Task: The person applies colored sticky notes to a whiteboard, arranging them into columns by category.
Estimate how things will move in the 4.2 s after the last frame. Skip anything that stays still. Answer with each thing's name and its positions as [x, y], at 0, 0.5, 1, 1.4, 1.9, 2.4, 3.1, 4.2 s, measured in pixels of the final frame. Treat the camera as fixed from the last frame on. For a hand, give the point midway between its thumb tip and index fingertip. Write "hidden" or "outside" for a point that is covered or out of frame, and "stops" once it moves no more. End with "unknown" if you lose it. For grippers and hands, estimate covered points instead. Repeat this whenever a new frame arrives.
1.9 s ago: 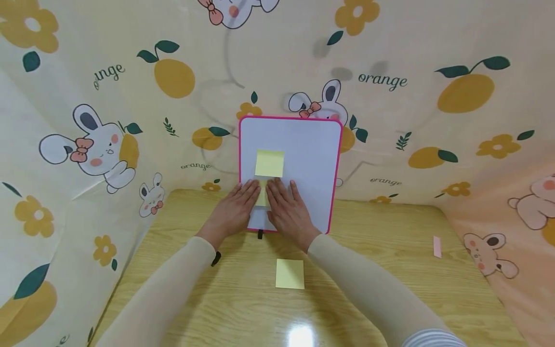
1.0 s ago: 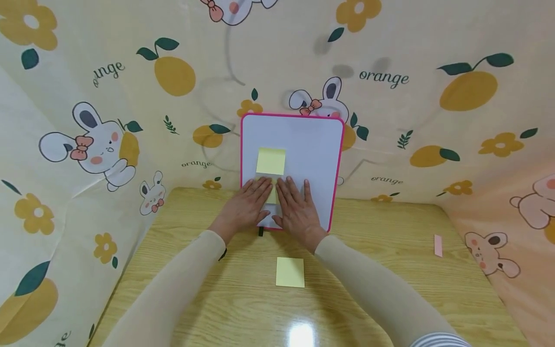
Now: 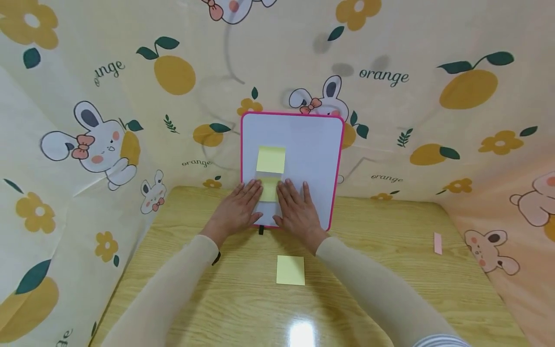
yellow sticky note pad: [290, 270] [290, 270] [290, 270] [290, 270] [290, 270] [292, 270] [291, 268] [265, 257]
left hand: [266, 201] [268, 211] [266, 215] [268, 231] [286, 269] [297, 291] [296, 293] unknown
right hand: [281, 203] [281, 215] [286, 218] [302, 228] [311, 255] [308, 274] [305, 277] [279, 266]

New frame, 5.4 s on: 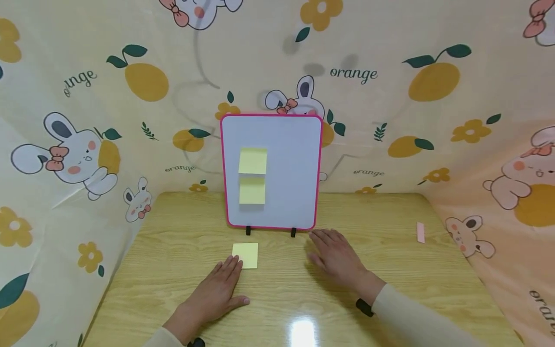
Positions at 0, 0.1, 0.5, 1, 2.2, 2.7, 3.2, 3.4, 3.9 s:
narrow pink sticky note pad: [421, 232] [421, 232] [421, 232] [423, 230] [356, 236] [328, 243] [310, 250] [307, 251] [303, 255]
right hand: [316, 244] [332, 240] [395, 230] [408, 237] [352, 254] [325, 264] [308, 272] stops

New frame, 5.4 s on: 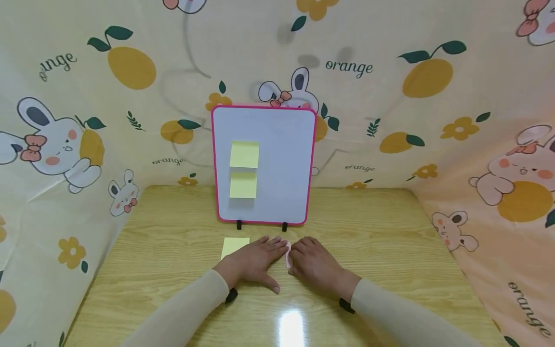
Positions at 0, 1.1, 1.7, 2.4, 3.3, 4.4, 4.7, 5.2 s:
pink sticky note strip: hidden [289, 252] [288, 249] [288, 248] [288, 246] [289, 228] [290, 205] [290, 161]
left hand: [290, 268] [290, 267] [290, 267] [286, 278] [292, 281] unknown
right hand: [296, 264] [297, 258] [296, 255] [298, 253] [298, 240] [298, 222] [300, 206] [302, 166]

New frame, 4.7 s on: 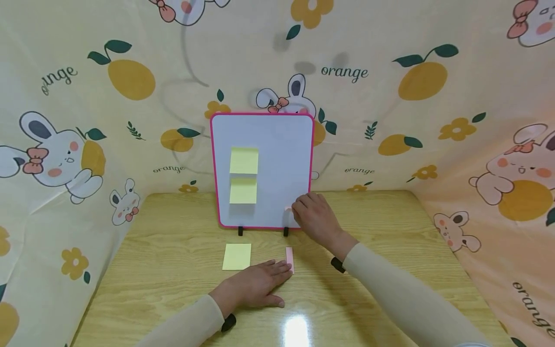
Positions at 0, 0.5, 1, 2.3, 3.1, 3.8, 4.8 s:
pink sticky note strip: [290, 209] [288, 166] [284, 157] stops
right hand: [300, 210] [300, 171] [294, 162] [292, 173] [291, 179] [291, 182] unknown

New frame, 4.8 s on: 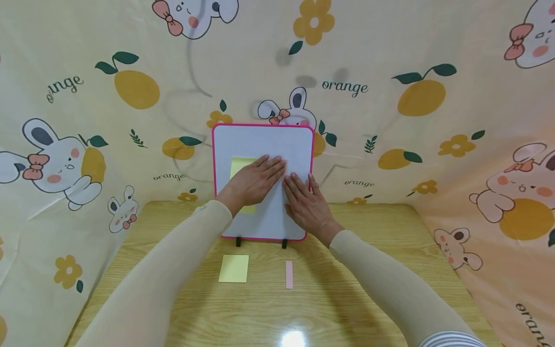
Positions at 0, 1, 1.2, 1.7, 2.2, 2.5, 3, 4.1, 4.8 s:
left hand: [284, 177] [282, 179] [283, 179] [282, 185] [283, 193] [280, 196] [277, 215] [285, 281] unknown

